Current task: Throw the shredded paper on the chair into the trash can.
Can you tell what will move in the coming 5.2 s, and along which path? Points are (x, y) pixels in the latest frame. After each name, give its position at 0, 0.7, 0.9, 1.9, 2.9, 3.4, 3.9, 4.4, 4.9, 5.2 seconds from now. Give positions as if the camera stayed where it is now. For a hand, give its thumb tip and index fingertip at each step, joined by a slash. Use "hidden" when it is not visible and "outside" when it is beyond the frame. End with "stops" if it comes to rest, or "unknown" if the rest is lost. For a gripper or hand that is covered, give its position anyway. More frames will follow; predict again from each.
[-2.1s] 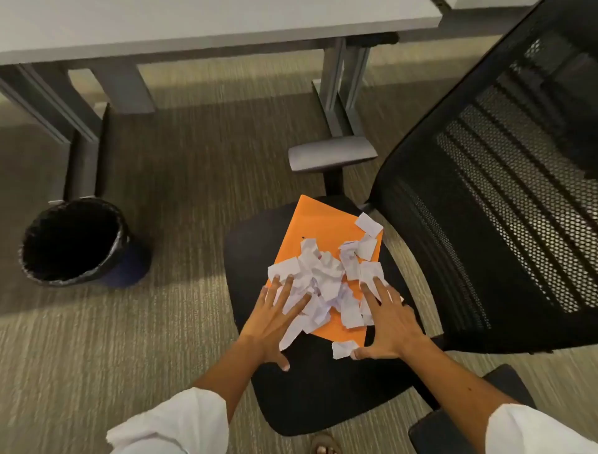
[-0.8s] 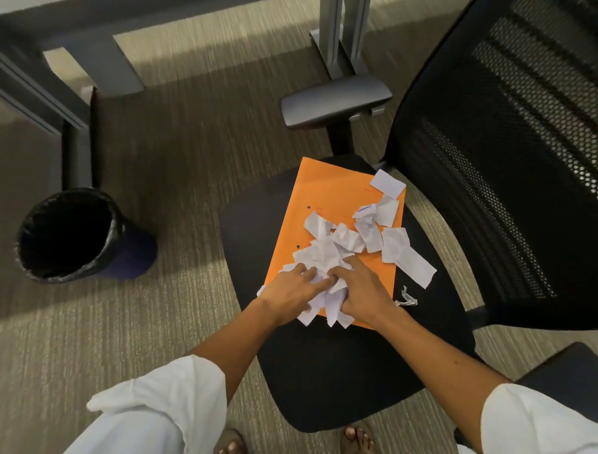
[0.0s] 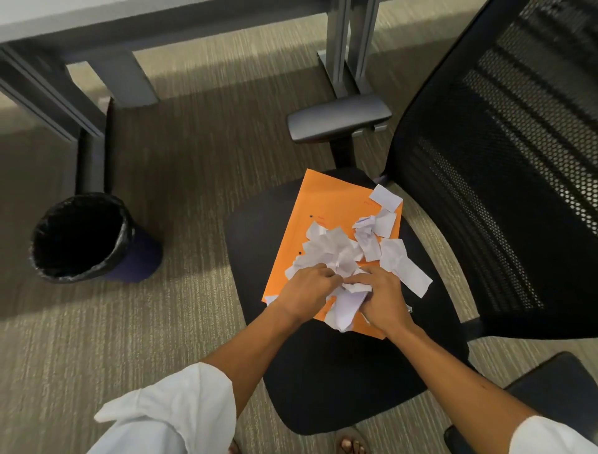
large bunch of paper scraps: (335, 270) (268, 197) (169, 183) (129, 227) (116, 246) stops
handful of paper scraps: hidden (393, 252) (393, 252) (393, 252) (393, 252) (393, 252) (393, 252) (320, 267) (335, 265) (335, 266)
left hand: (321, 284)/(336, 279) (229, 223)/(232, 214) (102, 216)/(99, 205) (23, 238)/(4, 215) (68, 234)/(50, 203) (237, 278)/(250, 203) (278, 319)/(311, 277) (300, 294)/(312, 284) (338, 259)/(341, 253) (337, 274)/(343, 262)
right hand: (350, 288)/(343, 279) (255, 226)/(249, 209) (141, 197)/(128, 188) (71, 213)/(76, 220) (101, 205)/(137, 186) (306, 216)/(330, 203) (366, 311)/(421, 277) (334, 323)/(350, 295) (362, 305)/(367, 305) (378, 301)/(381, 297)

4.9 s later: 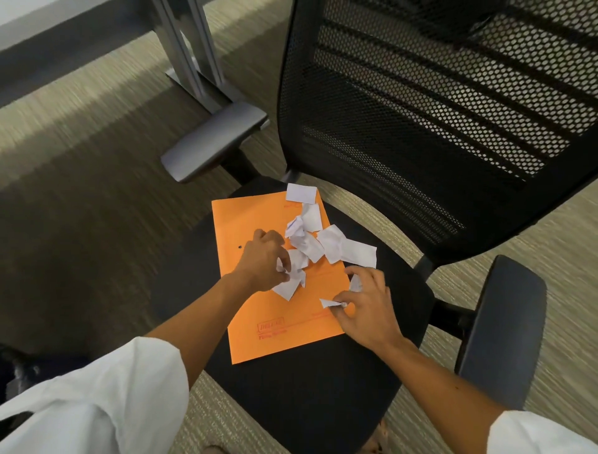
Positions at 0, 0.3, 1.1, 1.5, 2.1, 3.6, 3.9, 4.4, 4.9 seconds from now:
handful of paper scraps: (290, 274) (293, 273) (294, 283) (278, 266) (254, 260) (197, 270) (8, 344) outside hidden
handful of flat paper scraps: (347, 248) (347, 248) (346, 250) (352, 257) (335, 256) (274, 254) (115, 283) outside hidden
left hand: (288, 277)/(288, 270) (295, 292)/(294, 276) (279, 277)/(285, 276) (271, 274)/(261, 260) (249, 268)/(230, 258) (196, 283)/(190, 279) (13, 357)/(14, 349) outside outside
right hand: (332, 309)/(335, 306) (343, 294)/(343, 289) (357, 258)/(359, 234) (362, 258)/(359, 249) (334, 252)/(336, 248) (278, 250)/(280, 240) (111, 282)/(116, 268) outside outside

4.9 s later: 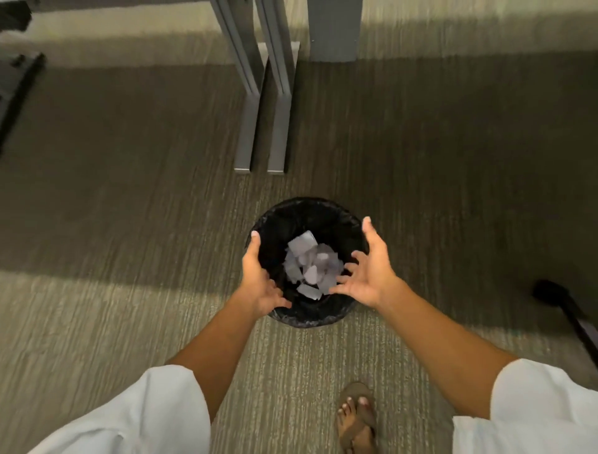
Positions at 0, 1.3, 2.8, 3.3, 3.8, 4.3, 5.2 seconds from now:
crumpled paper scrap: outside outside outside outside outside outside (506, 313)
few flat paper slips: outside outside outside outside outside outside (592, 315)
left hand: (261, 232)/(290, 263) outside outside outside outside outside (500, 324)/(492, 307)
right hand: (359, 220)/(332, 248) outside outside outside outside outside (588, 318)/(570, 304)

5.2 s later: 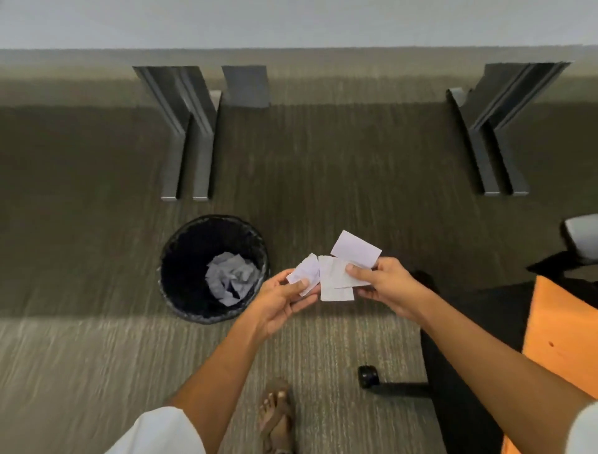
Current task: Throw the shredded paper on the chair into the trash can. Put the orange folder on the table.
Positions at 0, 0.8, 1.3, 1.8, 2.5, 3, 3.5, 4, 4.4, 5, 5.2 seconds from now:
orange folder: (562, 346) (562, 346) (562, 346) (562, 346) (558, 392) (535, 422) (530, 421) stops
left hand: (309, 284)/(309, 274) (100, 269)/(162, 287) (243, 261)/(246, 276) (465, 333)/(450, 334) (517, 368)/(511, 362) (490, 424)/(463, 409) (527, 416)/(536, 350) (505, 414)/(527, 348) stops
right hand: (349, 268)/(348, 264) (208, 231)/(227, 254) (301, 228)/(286, 250) (593, 321)/(566, 331) outside outside outside (590, 380)/(580, 348) (563, 431)/(559, 393) outside outside

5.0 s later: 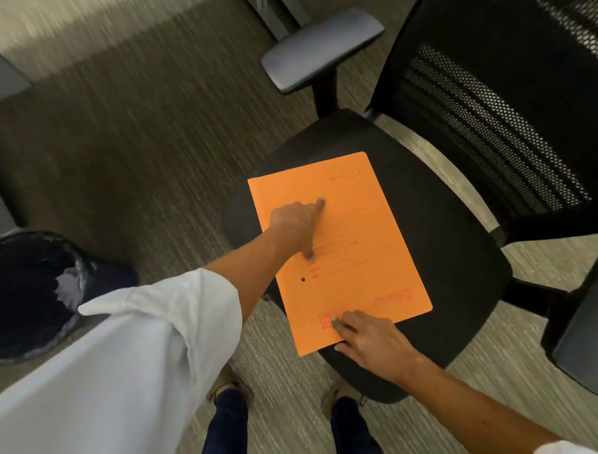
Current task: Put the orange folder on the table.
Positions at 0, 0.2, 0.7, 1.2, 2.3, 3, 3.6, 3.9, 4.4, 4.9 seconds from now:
orange folder: (336, 249) (336, 249) (336, 249) (336, 249) (336, 249) (336, 249) (334, 256) (322, 254) (153, 136) hidden
left hand: (314, 259)/(321, 194) (314, 259)/(321, 194) (319, 255)/(314, 195) (175, 230)/(162, 224) outside (156, 261)/(145, 266) (288, 265)/(282, 258) (269, 263)/(266, 250) (23, 179)/(39, 158) unknown
right hand: (342, 357)/(339, 326) (350, 353)/(340, 342) (331, 323)/(330, 325) (197, 284)/(189, 284) outside (243, 181)/(245, 194) (374, 260)/(400, 237) (381, 254)/(379, 245) (256, 117)/(259, 105) unknown

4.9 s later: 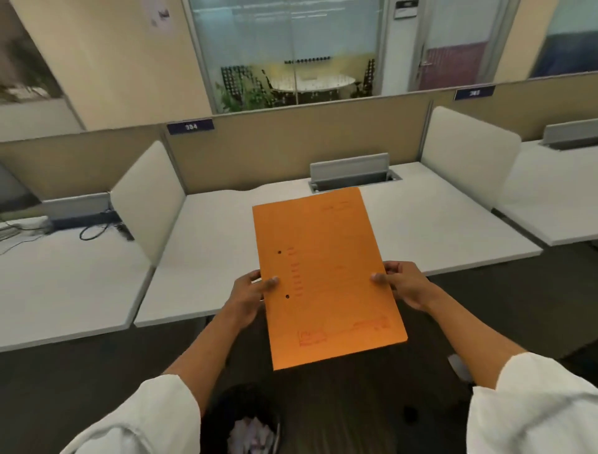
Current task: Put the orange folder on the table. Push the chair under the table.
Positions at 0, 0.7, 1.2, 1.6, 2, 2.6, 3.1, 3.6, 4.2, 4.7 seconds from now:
orange folder: (324, 275) (286, 245) (294, 202) (288, 187) (280, 188) (279, 189) (282, 192) (282, 190) (279, 180) (279, 180)
left hand: (279, 279)/(276, 274) (246, 253)/(237, 242) (261, 209)/(253, 200) (257, 192)/(251, 184) (252, 190)/(248, 184) (256, 190)/(252, 188) (258, 193)/(257, 191) (265, 188)/(258, 190) (278, 165)/(272, 168) (331, 169)/(323, 169)
right hand: (370, 276)/(368, 268) (317, 238)/(320, 235) (321, 196)/(322, 196) (313, 181)/(313, 181) (301, 181)/(306, 179) (298, 182)/(304, 181) (300, 188)/(306, 187) (302, 189)/(308, 188) (310, 177)/(314, 172) (361, 182)/(366, 180)

